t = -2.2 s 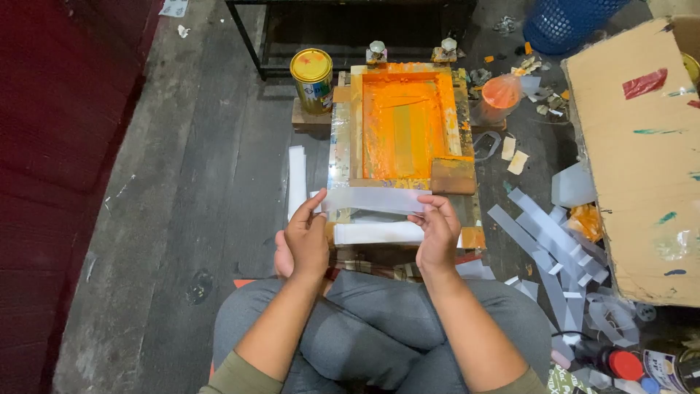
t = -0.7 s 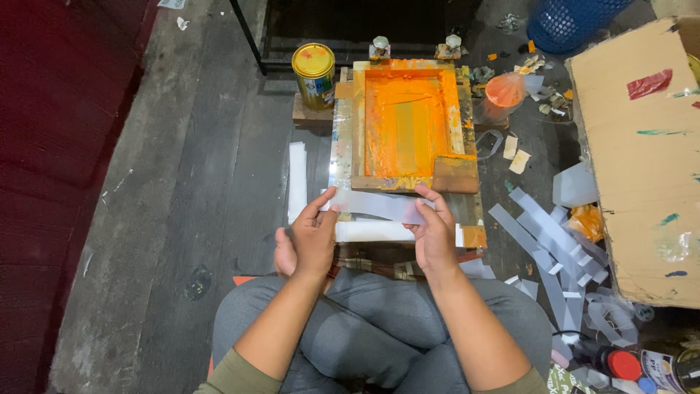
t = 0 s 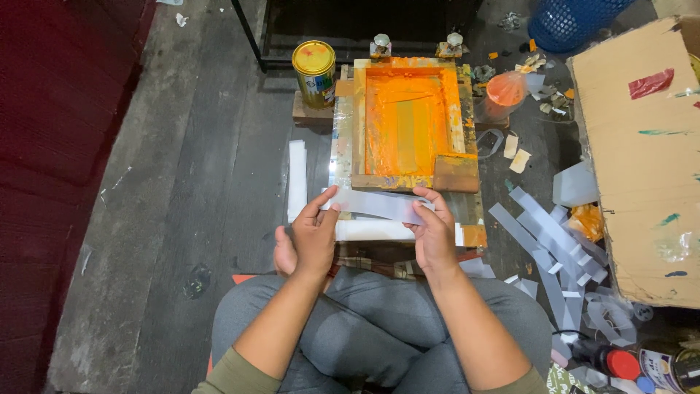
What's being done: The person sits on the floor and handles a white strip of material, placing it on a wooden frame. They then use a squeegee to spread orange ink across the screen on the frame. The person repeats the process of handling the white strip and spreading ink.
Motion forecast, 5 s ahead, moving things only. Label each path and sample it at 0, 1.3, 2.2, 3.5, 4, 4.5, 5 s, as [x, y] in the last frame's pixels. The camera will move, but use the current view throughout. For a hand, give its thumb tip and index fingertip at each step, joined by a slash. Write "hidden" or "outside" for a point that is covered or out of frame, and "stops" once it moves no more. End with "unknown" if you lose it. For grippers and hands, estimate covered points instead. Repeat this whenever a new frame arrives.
translucent white strip: [378, 205] [388, 203] [421, 222] [362, 201] [358, 200] [347, 216] [347, 216]
left hand: [337, 209]/[333, 188] [346, 209]/[335, 188] [371, 225]/[364, 202] [312, 199]/[302, 188] [333, 197]/[337, 192] [353, 212]/[362, 202] [365, 195]/[351, 202]
right hand: [416, 202]/[417, 189] [423, 199]/[423, 185] [387, 219]/[378, 205] [409, 204]/[404, 190] [410, 204]/[401, 188] [401, 210]/[389, 194] [401, 210]/[391, 193]

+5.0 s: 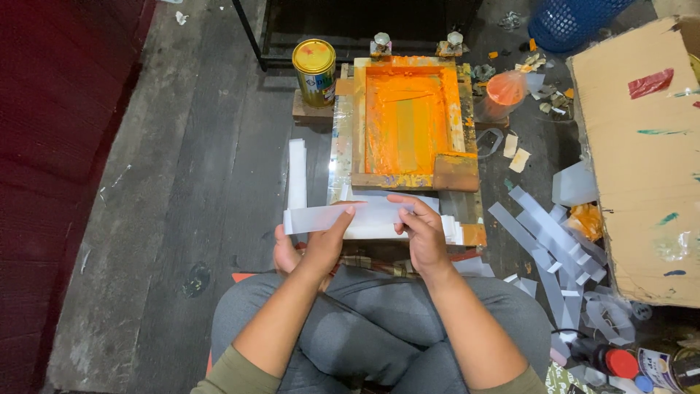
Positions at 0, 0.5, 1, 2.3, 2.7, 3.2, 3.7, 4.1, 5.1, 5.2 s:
translucent white strip: [347, 216] [356, 211] [357, 210] [360, 212] [367, 206] [378, 203] [383, 194] [403, 197] [325, 156] [314, 154]
left hand: [365, 194]/[351, 202] [346, 203]/[354, 198] [338, 200]/[348, 198] [340, 202]/[351, 200] [330, 199]/[341, 198] [326, 194]/[340, 194] [333, 196]/[334, 189] [357, 214]/[356, 199] [300, 201]/[309, 193] [299, 202]/[308, 196]
right hand: [401, 209]/[391, 192] [409, 207]/[401, 191] [410, 206]/[404, 191] [413, 205]/[407, 191] [422, 203]/[418, 188] [433, 199]/[430, 186] [436, 192]/[440, 188] [459, 184]/[464, 181] [351, 116]/[353, 102] [329, 113]/[327, 102]

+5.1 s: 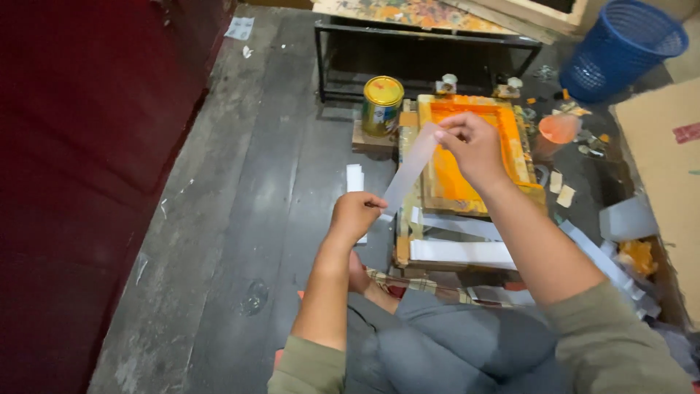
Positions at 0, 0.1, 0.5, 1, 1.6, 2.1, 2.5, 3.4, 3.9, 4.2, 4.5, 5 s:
translucent white strip: [410, 172] [397, 170] [362, 184] [346, 195] [348, 202] [351, 202] [351, 194] [363, 202] stops
left hand: [375, 213]/[383, 206] [371, 215]/[378, 210] [365, 221]/[357, 223] [355, 229]/[352, 230] [379, 245]/[359, 226] [379, 239]/[358, 226] [368, 236]/[360, 205] [431, 256]/[428, 219] [436, 256]/[427, 227] [430, 253]/[428, 228] [433, 253]/[429, 227] [437, 250]/[430, 230]
right hand: [439, 137]/[441, 125] [415, 134]/[415, 124] [373, 158]/[369, 153] [359, 175]/[356, 172] [349, 183]/[341, 168] [349, 182]/[344, 172] [342, 160]/[340, 142] [484, 258]/[479, 225] [473, 254]/[464, 233] [477, 253]/[468, 233] [476, 253]/[469, 232] [481, 252]/[474, 232]

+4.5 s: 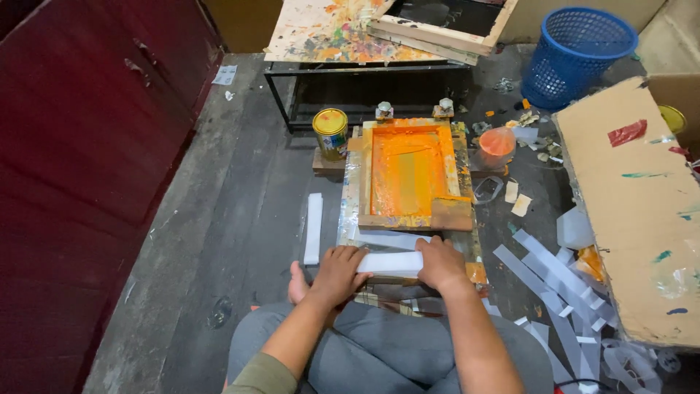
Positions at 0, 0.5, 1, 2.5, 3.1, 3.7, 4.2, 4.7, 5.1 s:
translucent white strip: [390, 262] [390, 262] [391, 260] [386, 246] stops
left hand: [371, 274]/[368, 249] [371, 271]/[366, 252] [372, 271]/[366, 251] [354, 250]/[349, 250] [348, 247]/[348, 248] stops
right hand: [424, 272]/[420, 251] [418, 271]/[413, 252] [418, 268]/[413, 249] [412, 247]/[414, 243] [413, 244]/[417, 238] [414, 239]/[417, 234] stops

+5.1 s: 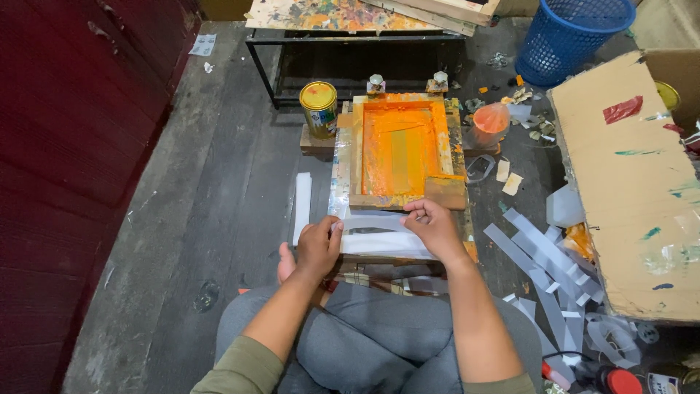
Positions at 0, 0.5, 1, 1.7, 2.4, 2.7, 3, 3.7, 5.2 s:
translucent white strip: [378, 221] [379, 221] [379, 221] [379, 220] [380, 219] [383, 220] [385, 219] [381, 223] [402, 225]
right hand: [404, 222]/[405, 209] [403, 223]/[403, 210] [403, 224]/[402, 212] [402, 224]/[402, 212] [398, 231]/[398, 213] [403, 227]/[401, 218] [411, 217]/[411, 205] [410, 210]/[399, 199] [370, 229]/[362, 225]

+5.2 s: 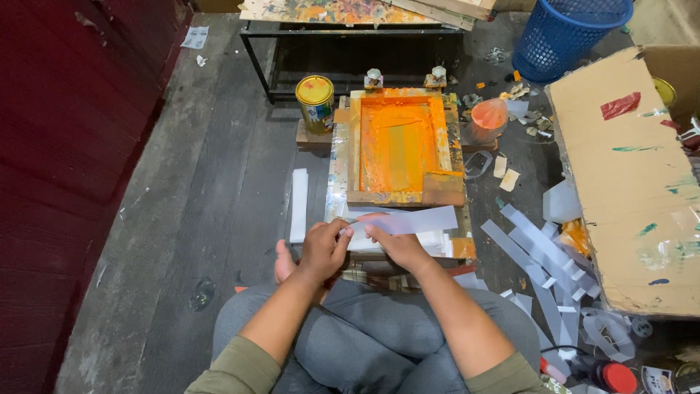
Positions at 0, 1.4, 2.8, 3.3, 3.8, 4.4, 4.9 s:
translucent white strip: [401, 222] [386, 210] [320, 225] [333, 219] [365, 215] [369, 229] [375, 234]
left hand: [349, 230]/[349, 232] [339, 221]/[339, 225] [356, 227]/[354, 206] [336, 218]/[334, 209] [313, 218]/[310, 210] [312, 228]/[316, 225] [326, 240]/[315, 229]
right hand: [369, 226]/[361, 222] [421, 191]/[417, 187] [369, 238]/[358, 217] [384, 224]/[375, 213] [415, 217]/[409, 210] [421, 228]/[409, 221] [413, 244]/[425, 211]

